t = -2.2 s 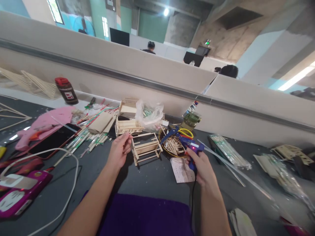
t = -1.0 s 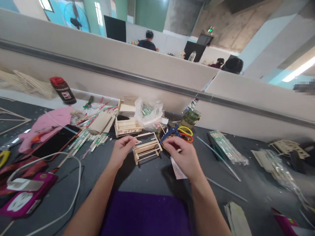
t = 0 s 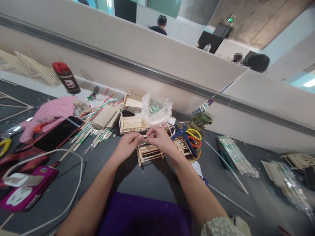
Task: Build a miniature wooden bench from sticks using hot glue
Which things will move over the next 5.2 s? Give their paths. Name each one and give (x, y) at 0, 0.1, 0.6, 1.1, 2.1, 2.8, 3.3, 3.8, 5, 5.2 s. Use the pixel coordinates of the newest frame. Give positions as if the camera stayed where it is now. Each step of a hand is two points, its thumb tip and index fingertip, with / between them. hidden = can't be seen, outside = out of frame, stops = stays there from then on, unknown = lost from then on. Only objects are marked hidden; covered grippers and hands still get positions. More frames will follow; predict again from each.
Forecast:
short wooden stick piece: (144, 137) (119, 163) (117, 166) (118, 167) (148, 140) (145, 141) stops
left hand: (142, 136)/(142, 142) (136, 133)/(138, 139) (108, 155)/(108, 158) (104, 158)/(105, 161) (140, 134)/(142, 137) (141, 137)/(143, 140) (141, 137)/(143, 141) stops
right hand: (146, 139)/(148, 135) (149, 137)/(150, 134) (122, 173)/(121, 175) (121, 169)/(120, 172) (147, 137)/(148, 138) (146, 138)/(145, 140) (145, 138)/(145, 141) stops

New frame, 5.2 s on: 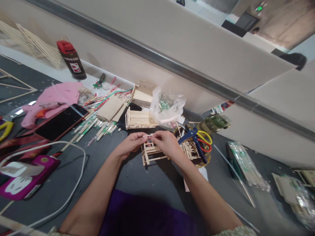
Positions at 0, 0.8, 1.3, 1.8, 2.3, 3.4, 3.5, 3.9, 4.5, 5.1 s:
left hand: (150, 136)/(150, 141) (149, 137)/(149, 143) (149, 136)/(152, 140) (141, 141)/(141, 138) (145, 152)/(144, 151) (153, 160)/(154, 152) stops
right hand: (153, 138)/(152, 142) (152, 139)/(152, 142) (159, 136)/(157, 139) (183, 157)/(181, 156) (179, 167)/(176, 160) (162, 142)/(154, 140) stops

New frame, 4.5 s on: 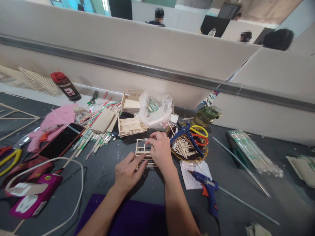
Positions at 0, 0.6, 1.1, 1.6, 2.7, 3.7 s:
short wooden stick piece: hidden hidden hidden (122, 172) (174, 195) hidden
left hand: (145, 163)/(146, 155) (145, 163)/(146, 154) (143, 162)/(144, 154) (121, 158)/(128, 161) (162, 193)/(165, 195) (182, 195)/(178, 194)
right hand: (154, 145)/(145, 145) (153, 144)/(145, 145) (157, 141)/(148, 139) (190, 150)/(185, 144) (178, 202)/(175, 202) (219, 197)/(220, 195)

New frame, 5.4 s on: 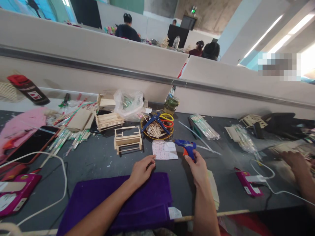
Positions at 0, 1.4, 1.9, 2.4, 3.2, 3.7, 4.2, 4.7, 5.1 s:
blue hot glue gun: (188, 147) (161, 155) stops
white paper slip: (165, 151) (159, 148) stops
left hand: (154, 165)/(156, 166) (131, 145)/(132, 146) (132, 145)/(132, 145) (132, 145)/(132, 145) (130, 144)/(131, 147) (130, 143)/(131, 147) (131, 144)/(132, 143) (132, 146)/(132, 142) (133, 146)/(132, 143)
right hand: (187, 154)/(189, 151) (155, 163)/(155, 161) (156, 162)/(155, 162) (156, 163)/(155, 163) (155, 163)/(156, 164) (155, 163)/(156, 164) (155, 163)/(155, 162) stops

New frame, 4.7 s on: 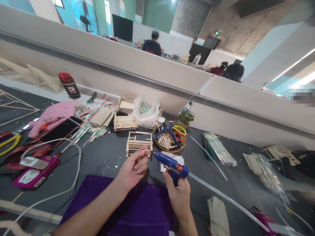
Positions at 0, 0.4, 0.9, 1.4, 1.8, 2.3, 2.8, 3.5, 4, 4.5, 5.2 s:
blue hot glue gun: (173, 167) (173, 166) (177, 167) (188, 169) (181, 170) (189, 175) stops
short wooden stick piece: (149, 151) (150, 150) (150, 151) (143, 142) (141, 139) (138, 134) (138, 134) (138, 134) (137, 134) stops
left hand: (145, 152)/(146, 147) (146, 152)/(146, 149) (147, 152)/(146, 149) (143, 141)/(143, 145) (142, 137)/(139, 143) (138, 132)/(134, 137) (139, 132)/(133, 138) (138, 132)/(134, 137) (138, 131)/(134, 134) (133, 127)/(133, 127) (135, 128)/(138, 132)
right hand: (165, 174)/(164, 173) (165, 173)/(163, 172) (169, 173)/(168, 174) (186, 171)/(185, 180) (182, 166)/(185, 172) (141, 132)/(142, 130) (136, 132)/(140, 131) (137, 134)/(140, 131) (138, 132)/(140, 129) (138, 135)/(141, 130) (139, 136)/(143, 131)

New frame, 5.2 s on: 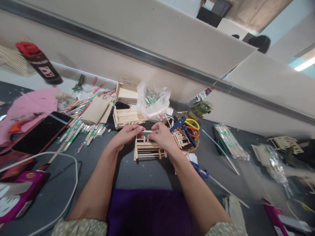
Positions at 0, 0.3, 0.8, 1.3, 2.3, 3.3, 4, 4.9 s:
right hand: (149, 137)/(153, 130) (148, 137)/(153, 130) (148, 137)/(152, 130) (148, 137)/(151, 130) (152, 136)/(150, 131) (152, 137)/(146, 138) stops

